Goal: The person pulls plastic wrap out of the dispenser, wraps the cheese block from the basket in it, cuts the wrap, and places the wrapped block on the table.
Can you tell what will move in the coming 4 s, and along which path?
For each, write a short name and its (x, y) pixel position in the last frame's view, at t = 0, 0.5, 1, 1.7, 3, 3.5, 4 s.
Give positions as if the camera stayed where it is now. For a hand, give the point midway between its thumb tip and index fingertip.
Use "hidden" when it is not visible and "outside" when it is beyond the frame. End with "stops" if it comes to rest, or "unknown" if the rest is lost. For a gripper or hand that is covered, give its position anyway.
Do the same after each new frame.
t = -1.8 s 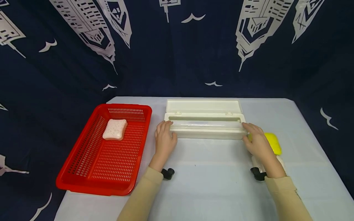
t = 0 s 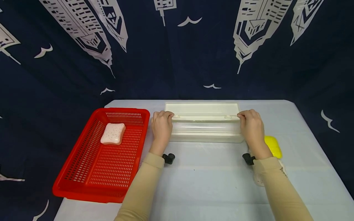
clear plastic wrap sheet: (205, 123) (207, 115) (209, 110) (213, 103) (210, 146) (206, 162) (207, 171)
left hand: (176, 114) (174, 103) (173, 92) (169, 80) (166, 145) (167, 175) (169, 189)
right hand: (244, 115) (251, 105) (260, 94) (276, 80) (274, 166) (258, 185) (251, 198)

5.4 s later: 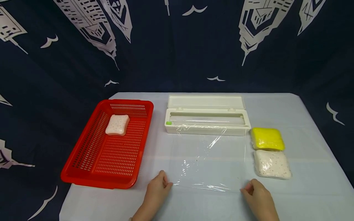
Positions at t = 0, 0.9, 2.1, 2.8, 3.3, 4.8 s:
white speckled cheese block: (117, 125) (117, 125) (119, 124) (117, 117) (135, 108) (209, 162)
left hand: (173, 185) (172, 185) (118, 122) (119, 120) (136, 111) (210, 162)

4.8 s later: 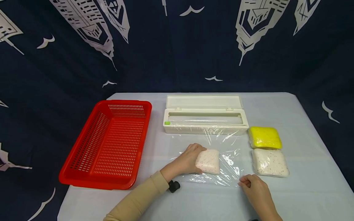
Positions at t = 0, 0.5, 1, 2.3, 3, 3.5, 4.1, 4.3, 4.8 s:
left hand: (208, 161) (202, 161) (178, 182) (175, 165) (174, 163) (190, 168) (197, 168) (194, 166) (174, 136)
right hand: (244, 184) (244, 182) (243, 186) (249, 173) (245, 168) (229, 173) (220, 170) (222, 170) (245, 143)

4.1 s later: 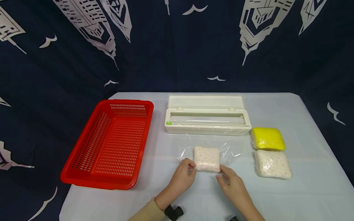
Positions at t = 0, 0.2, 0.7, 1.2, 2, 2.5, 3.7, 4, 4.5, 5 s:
left hand: (198, 169) (196, 167) (175, 136) (175, 128) (174, 125) (173, 126) (171, 122) (178, 121) (178, 123) (179, 124)
right hand: (222, 171) (224, 171) (248, 144) (256, 127) (250, 126) (250, 128) (244, 122) (201, 118) (173, 123) (176, 123)

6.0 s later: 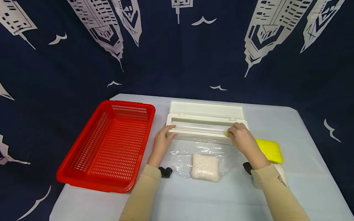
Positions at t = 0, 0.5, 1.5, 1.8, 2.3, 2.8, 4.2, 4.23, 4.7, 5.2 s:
clear plastic wrap sheet: (205, 158) (205, 158) (206, 157) (206, 156) (207, 162) (206, 167) stops
green cutter slider: (226, 133) (247, 137) hidden hidden (249, 135) stops
left hand: (180, 130) (181, 130) (179, 133) (179, 132) (178, 143) (173, 162) (188, 167) (191, 166) (197, 160) (198, 159)
right hand: (229, 133) (253, 136) (244, 138) (247, 138) (251, 148) (250, 180) (232, 176) (229, 175) (228, 166) (223, 163)

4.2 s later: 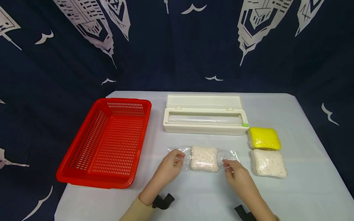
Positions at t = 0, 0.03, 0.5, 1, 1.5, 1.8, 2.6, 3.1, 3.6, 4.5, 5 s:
white speckled cheese block: (204, 159) (204, 159) (204, 159) (204, 159) (205, 147) (204, 152) (202, 160) stops
clear plastic wrap sheet: (204, 159) (204, 159) (204, 159) (204, 159) (205, 146) (204, 152) (202, 160) stops
left hand: (186, 160) (189, 158) (195, 153) (196, 152) (190, 142) (187, 145) (182, 147) (188, 152) (187, 151) (186, 157) (186, 153)
right hand: (230, 166) (227, 165) (226, 157) (221, 154) (230, 144) (229, 150) (223, 153) (222, 156) (225, 160) (222, 156) (223, 159)

